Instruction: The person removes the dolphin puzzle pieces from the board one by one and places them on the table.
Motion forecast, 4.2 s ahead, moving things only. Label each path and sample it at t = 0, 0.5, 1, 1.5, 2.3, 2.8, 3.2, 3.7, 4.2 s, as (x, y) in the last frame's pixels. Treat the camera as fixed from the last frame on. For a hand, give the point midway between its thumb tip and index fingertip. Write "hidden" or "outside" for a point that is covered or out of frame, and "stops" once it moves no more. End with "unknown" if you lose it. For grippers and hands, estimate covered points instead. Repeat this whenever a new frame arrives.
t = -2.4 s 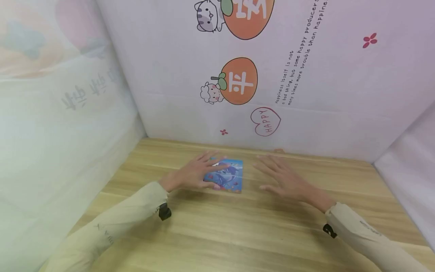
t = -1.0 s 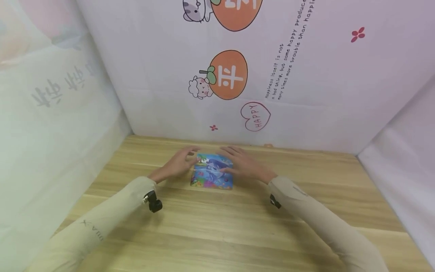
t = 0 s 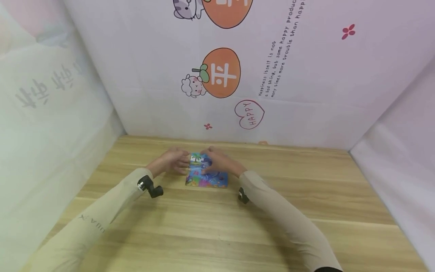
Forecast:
palm tree corner puzzle piece: (196, 158) (200, 158) (201, 159) (201, 159) (217, 151) (234, 157) (239, 160) stops
left hand: (192, 155) (199, 159) (199, 161) (199, 163) (197, 162) stops
right hand: (205, 163) (204, 164) (205, 163) (207, 159) (226, 150) (243, 155) (248, 159) (247, 160) (241, 156)

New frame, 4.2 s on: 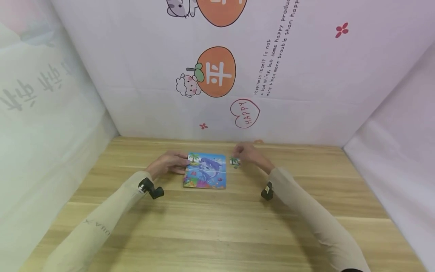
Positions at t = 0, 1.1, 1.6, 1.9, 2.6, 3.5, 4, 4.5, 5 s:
dolphin back puzzle piece: (207, 159) (207, 159) (208, 158) (209, 159) (215, 156) (247, 157) (251, 161) stops
right hand: (238, 155) (210, 163) (211, 162) (212, 161) (221, 156) (254, 155) (261, 160) (260, 160) (260, 157)

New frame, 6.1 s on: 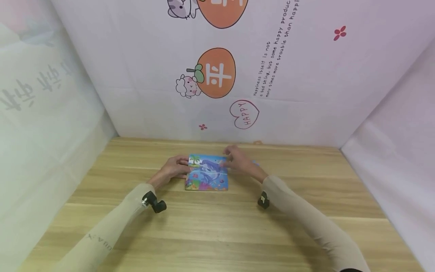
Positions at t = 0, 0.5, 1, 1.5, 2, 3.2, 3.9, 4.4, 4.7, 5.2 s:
blue sky corner puzzle piece: (220, 161) (220, 161) (219, 160) (220, 158) (229, 157) (267, 163) stops
right hand: (225, 160) (221, 165) (222, 164) (224, 157) (237, 153) (275, 162) (273, 162) (268, 158) (260, 157) (236, 161)

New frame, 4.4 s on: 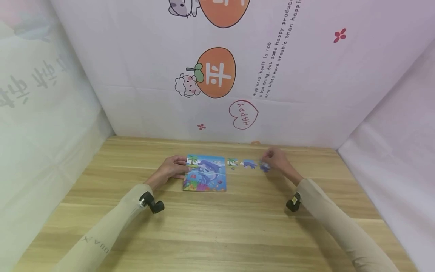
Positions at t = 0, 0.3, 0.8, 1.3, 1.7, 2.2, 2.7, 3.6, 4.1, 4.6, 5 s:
light blue water puzzle piece: (192, 172) (192, 172) (192, 172) (192, 172) (192, 172) (192, 172) (193, 172) (193, 172) (194, 173) (198, 173) (230, 173)
right hand: (267, 159) (259, 158) (235, 161) (206, 168) (199, 173) (200, 172) (200, 171) (202, 170) (202, 170) (207, 168) (237, 169)

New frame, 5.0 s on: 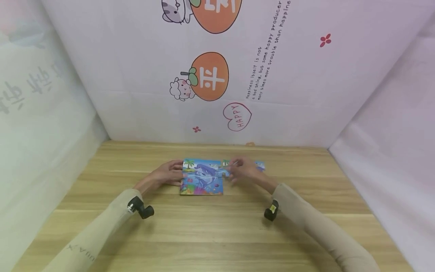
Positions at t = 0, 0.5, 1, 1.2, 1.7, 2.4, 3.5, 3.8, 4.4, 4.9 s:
dolphin belly center puzzle piece: (203, 176) (203, 176) (203, 176) (203, 176) (203, 176) (203, 176) (200, 172) (199, 169) (200, 170) (217, 169)
right hand: (232, 169) (241, 175) (240, 175) (241, 174) (236, 173) (207, 174) (202, 173) (204, 169) (203, 167) (223, 165)

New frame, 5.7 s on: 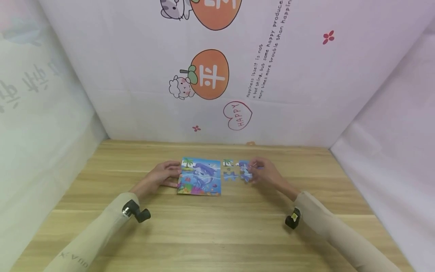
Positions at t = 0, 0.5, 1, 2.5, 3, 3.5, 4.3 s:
right hand: (253, 169) (256, 174) (254, 175) (214, 178) (214, 181) (215, 186) (217, 178)

